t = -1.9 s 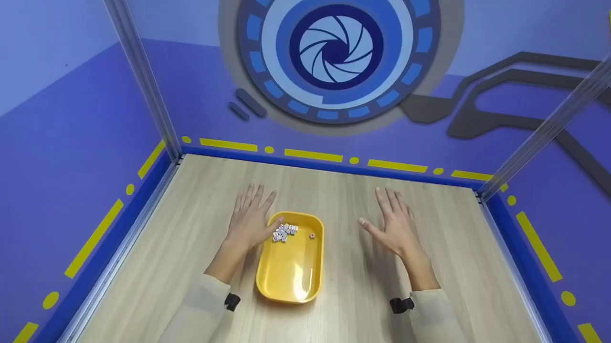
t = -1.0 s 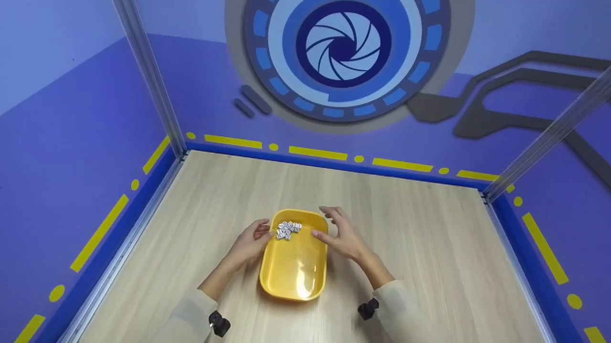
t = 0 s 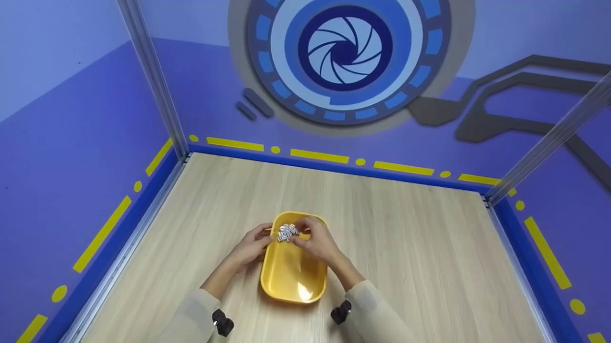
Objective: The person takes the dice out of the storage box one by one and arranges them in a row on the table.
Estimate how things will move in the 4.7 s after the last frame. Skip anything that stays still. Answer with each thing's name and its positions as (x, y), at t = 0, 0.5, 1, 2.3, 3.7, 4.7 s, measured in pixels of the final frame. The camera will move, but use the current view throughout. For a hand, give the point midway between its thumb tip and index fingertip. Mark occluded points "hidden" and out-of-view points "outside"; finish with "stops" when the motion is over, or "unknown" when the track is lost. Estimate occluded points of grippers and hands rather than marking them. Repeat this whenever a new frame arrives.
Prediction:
right hand: (297, 235) (294, 238) (293, 243) (293, 243) (354, 243) (334, 229)

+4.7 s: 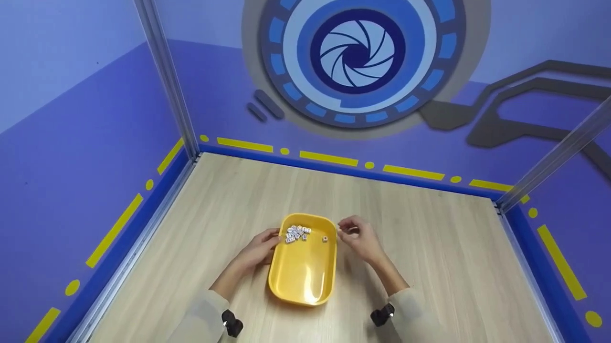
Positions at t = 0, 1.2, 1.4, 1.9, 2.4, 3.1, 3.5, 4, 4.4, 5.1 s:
small white die: hidden hidden hidden hidden (299, 235) (360, 228) (369, 239) (364, 247) stops
right hand: (342, 232) (306, 234) (307, 237) (307, 241) (304, 237) (362, 229) (373, 243) (366, 250) stops

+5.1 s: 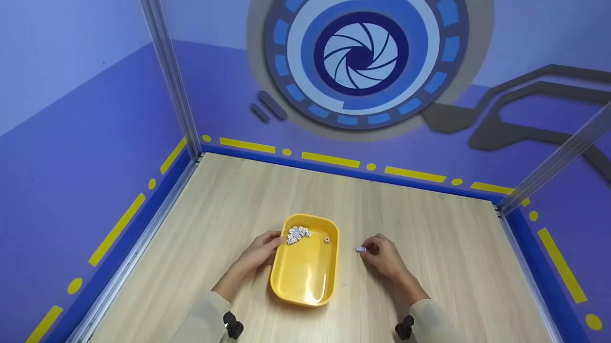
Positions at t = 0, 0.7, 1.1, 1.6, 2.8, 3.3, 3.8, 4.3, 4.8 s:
small white die: hidden hidden hidden hidden hidden (295, 241) (325, 228) (368, 238) (371, 248)
right hand: (365, 252) (334, 228) (306, 229) (299, 240) (298, 247) (298, 244) (329, 232) (371, 241) (375, 252)

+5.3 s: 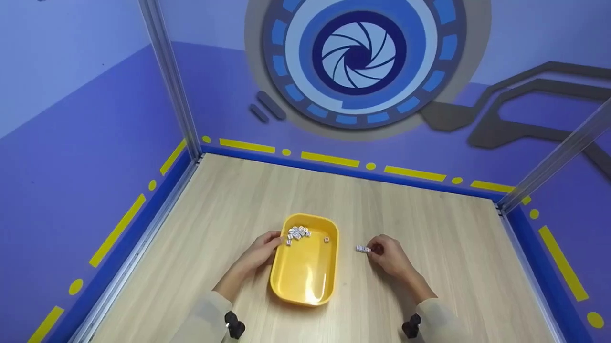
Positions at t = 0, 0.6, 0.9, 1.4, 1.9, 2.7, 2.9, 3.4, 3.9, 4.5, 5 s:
small white die: hidden hidden hidden hidden hidden hidden hidden hidden (290, 244) (341, 230) (375, 245)
right hand: (371, 254) (373, 247) (361, 231) (311, 233) (298, 239) (294, 246) (294, 246) (293, 247) (294, 247) (342, 234) (377, 250)

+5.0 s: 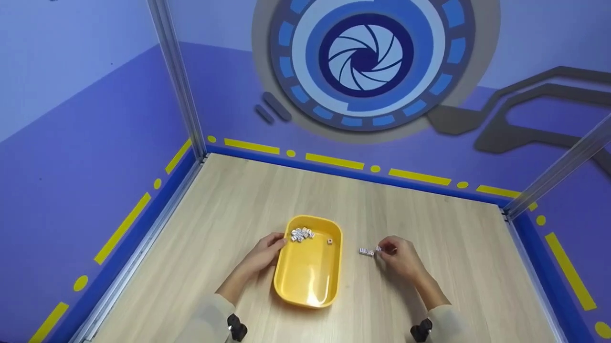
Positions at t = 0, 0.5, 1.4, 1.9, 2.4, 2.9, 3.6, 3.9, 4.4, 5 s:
right hand: (381, 253) (380, 258) (378, 256) (344, 235) (306, 231) (298, 239) (297, 242) (298, 243) (298, 245) (305, 237)

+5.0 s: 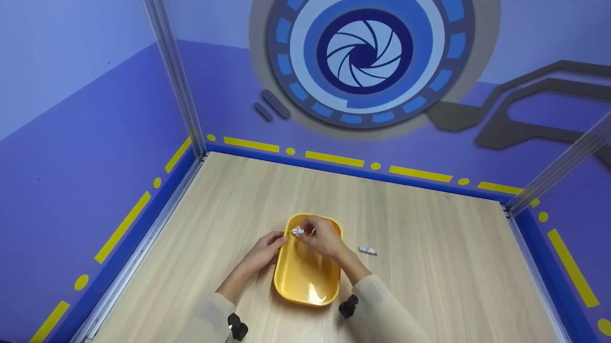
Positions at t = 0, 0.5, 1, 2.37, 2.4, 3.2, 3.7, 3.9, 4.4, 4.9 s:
small white die: (300, 232) (355, 223) (384, 245) (380, 252) stops
right hand: (304, 235) (357, 227) (387, 248) (384, 253) (384, 252) (321, 224) (302, 230) (303, 233) (304, 238) (303, 241)

